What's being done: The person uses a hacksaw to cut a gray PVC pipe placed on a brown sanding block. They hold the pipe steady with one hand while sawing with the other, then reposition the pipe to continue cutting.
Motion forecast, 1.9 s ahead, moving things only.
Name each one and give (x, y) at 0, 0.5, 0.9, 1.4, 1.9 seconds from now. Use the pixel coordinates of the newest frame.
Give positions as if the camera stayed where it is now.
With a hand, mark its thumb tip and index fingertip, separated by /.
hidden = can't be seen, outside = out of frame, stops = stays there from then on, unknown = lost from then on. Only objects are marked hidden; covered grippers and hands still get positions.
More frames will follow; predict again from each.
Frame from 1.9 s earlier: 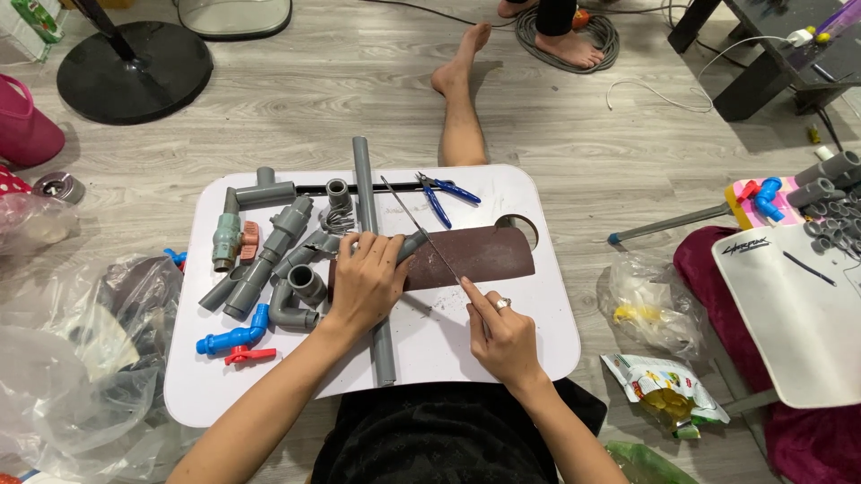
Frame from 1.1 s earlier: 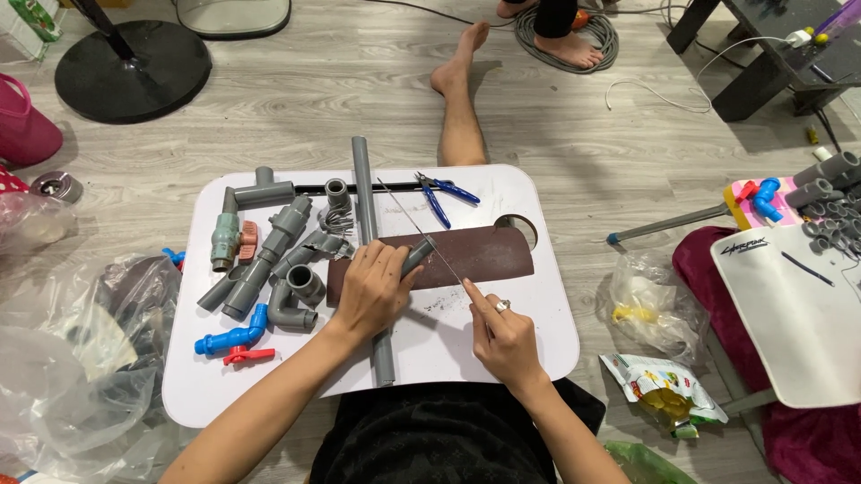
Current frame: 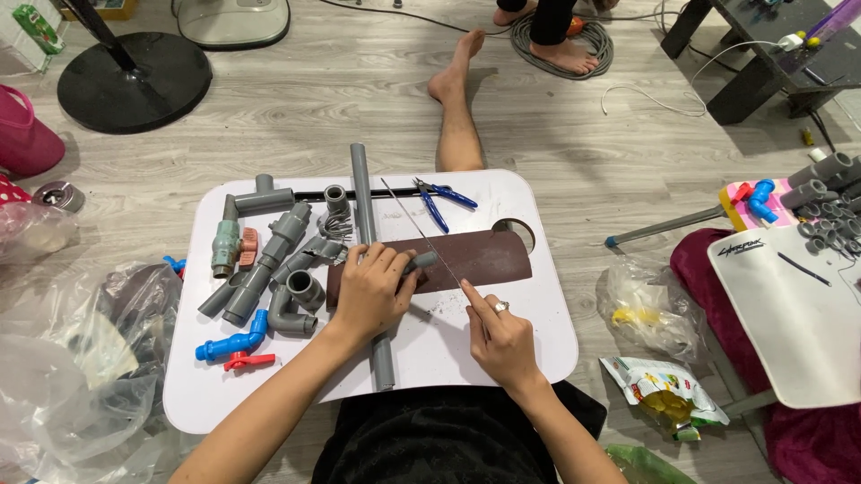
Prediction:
left hand: (417, 267)/(413, 254) (415, 277)/(414, 265) (413, 274)/(413, 266) (413, 273)/(412, 267) (401, 256)/(418, 235)

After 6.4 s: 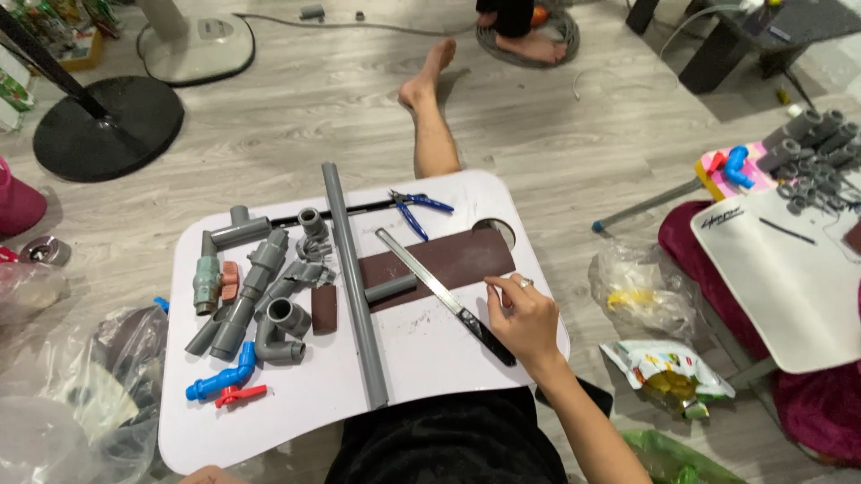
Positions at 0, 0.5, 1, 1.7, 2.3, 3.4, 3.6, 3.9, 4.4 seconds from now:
hacksaw with black handle: (443, 293) (443, 293) (443, 293) (443, 293) (439, 289) (442, 295) (442, 295) (442, 291) (461, 279)
short gray PVC pipe: (390, 288) (390, 288) (390, 288) (390, 288) (396, 287) (391, 265) stops
right hand: (490, 287)/(486, 285) (490, 288)/(484, 281) (493, 287)/(487, 278) (481, 287)/(492, 291) (468, 322)/(475, 311) (494, 293)/(504, 309) (457, 324)/(485, 323) (468, 333)/(484, 326) (476, 308)/(472, 298)

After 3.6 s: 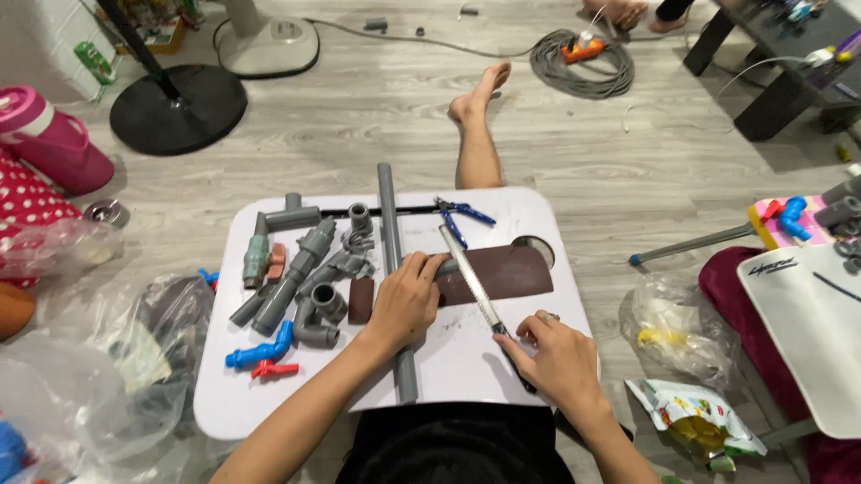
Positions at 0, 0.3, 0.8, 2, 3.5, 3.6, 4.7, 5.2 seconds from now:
hacksaw with black handle: (484, 304) (485, 302) (508, 293) (485, 287) (481, 295) (482, 293) (482, 298) (485, 299)
short gray PVC pipe: (441, 269) (439, 270) (443, 274) (438, 277) (437, 281) (442, 284) (422, 269) (439, 280)
left hand: (429, 286)/(444, 254) (428, 285)/(441, 255) (433, 283)/(449, 258) (447, 282)/(439, 264) (448, 282)/(434, 277) (453, 285)/(439, 282) (436, 270)/(415, 270) (449, 282)/(430, 278)
right hand: (497, 337)/(524, 340) (505, 347)/(522, 343) (518, 324)/(515, 313) (513, 322)/(506, 319) (512, 328)/(509, 329) (510, 330)/(508, 332) (516, 336)/(514, 341) (515, 333)/(512, 340)

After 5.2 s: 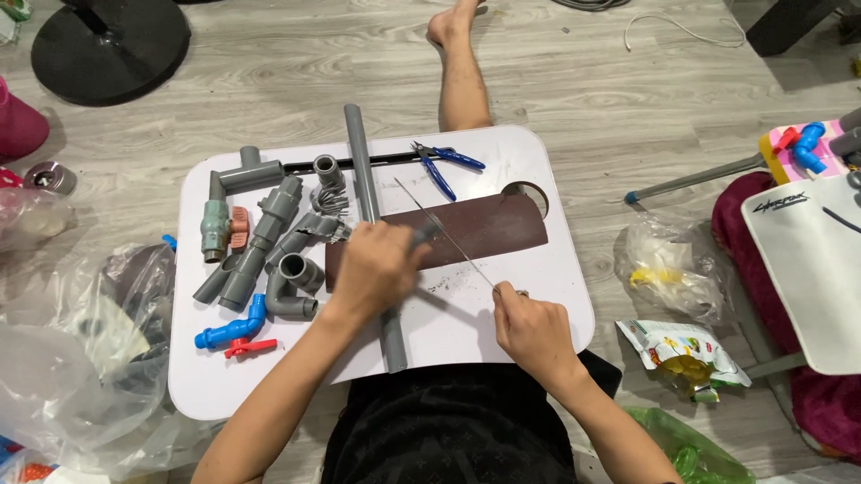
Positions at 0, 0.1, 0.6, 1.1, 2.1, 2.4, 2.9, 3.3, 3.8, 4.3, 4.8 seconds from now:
hacksaw with black handle: (470, 259) (463, 251) (466, 253) (468, 256) (468, 256) (463, 259) (470, 260) (462, 255) (450, 252) (455, 254) (470, 259)
short gray PVC pipe: (417, 241) (439, 260) (437, 259) (447, 267) (412, 245) (424, 249) (407, 240) (431, 266) (434, 276) (447, 285) (410, 254)
left hand: (428, 243)/(408, 239) (447, 264)/(429, 258) (448, 262)/(429, 258) (458, 272)/(436, 268) (421, 240)/(401, 245) (429, 250)/(415, 252) (423, 246)/(399, 248) (438, 264)/(423, 276) (441, 277)/(427, 289) (452, 287)/(435, 292) (419, 252)/(405, 262)
right hand: (503, 294)/(500, 300) (498, 291)/(496, 294) (495, 292)/(494, 298) (498, 293)/(494, 299) (501, 294)/(498, 300) (499, 296)/(496, 302) (507, 298)/(504, 301) (492, 296)/(493, 294) (482, 289)/(486, 293) (485, 291)/(488, 291) (498, 300)/(502, 305)

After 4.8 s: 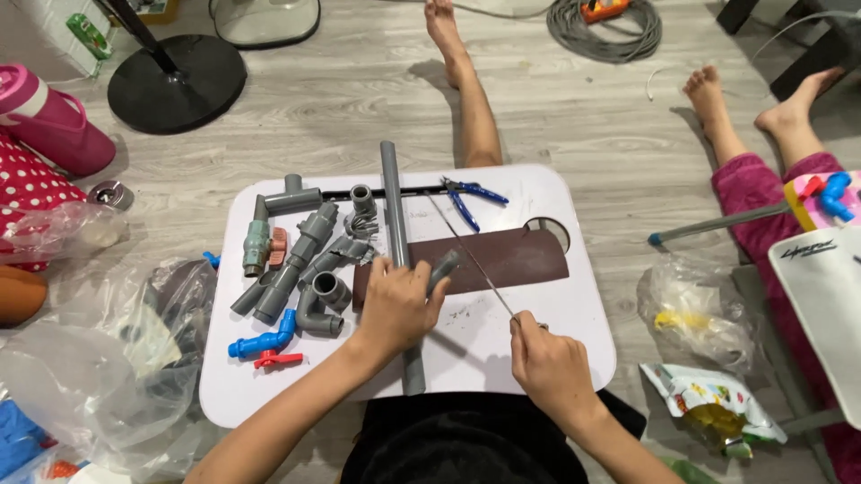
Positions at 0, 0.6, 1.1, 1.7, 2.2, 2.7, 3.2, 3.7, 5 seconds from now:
short gray PVC pipe: (436, 277) (429, 249) (431, 252) (463, 280) (451, 275) (433, 257) (439, 261) (457, 280) (448, 278)
left hand: (445, 275)/(431, 284) (435, 250)/(423, 250) (440, 250)/(423, 258) (469, 281)/(450, 282) (458, 271)/(444, 280) (441, 252)/(426, 259) (445, 264)/(425, 264) (465, 284)/(447, 281) (460, 282)/(442, 274)
right hand: (519, 326)/(523, 331) (531, 323)/(533, 328) (527, 325)/(530, 329) (516, 314)/(520, 318) (517, 318)/(519, 320) (526, 325)/(528, 327) (524, 322)/(523, 331) (510, 308)/(509, 316) (510, 305)/(511, 317)

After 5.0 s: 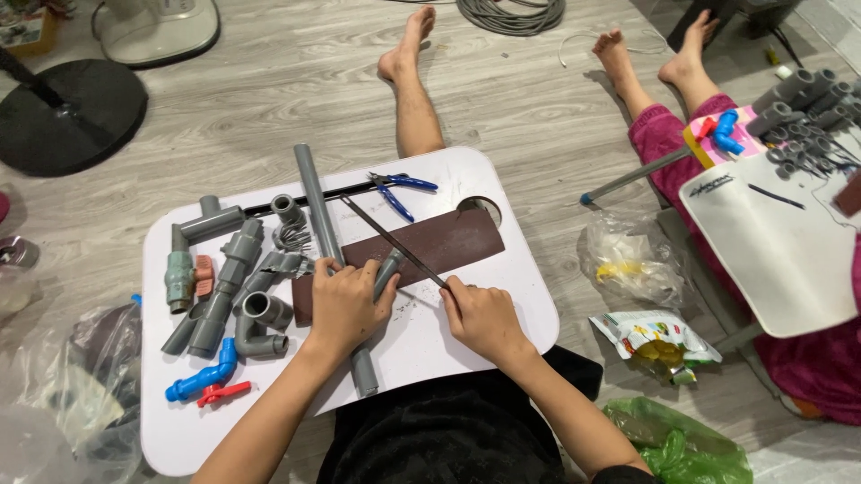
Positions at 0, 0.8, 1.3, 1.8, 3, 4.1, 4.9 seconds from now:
hacksaw with black handle: (420, 263) (434, 255) (435, 249) (680, 221) (432, 246) (416, 274) (392, 271)
short gray PVC pipe: (383, 274) (384, 273) (386, 271) (386, 275) (366, 261) (379, 273) (375, 269)
left hand: (395, 276)/(376, 272) (397, 274)/(376, 274) (398, 273)/(377, 271) (401, 276)/(380, 273) (380, 263)/(365, 258) (391, 277)/(377, 271) (382, 279)/(369, 258)
right hand: (448, 290)/(452, 301) (456, 281)/(457, 292) (458, 284)/(458, 289) (654, 247)/(640, 244) (457, 275)/(461, 292) (444, 297)/(445, 304) (431, 302)/(423, 287)

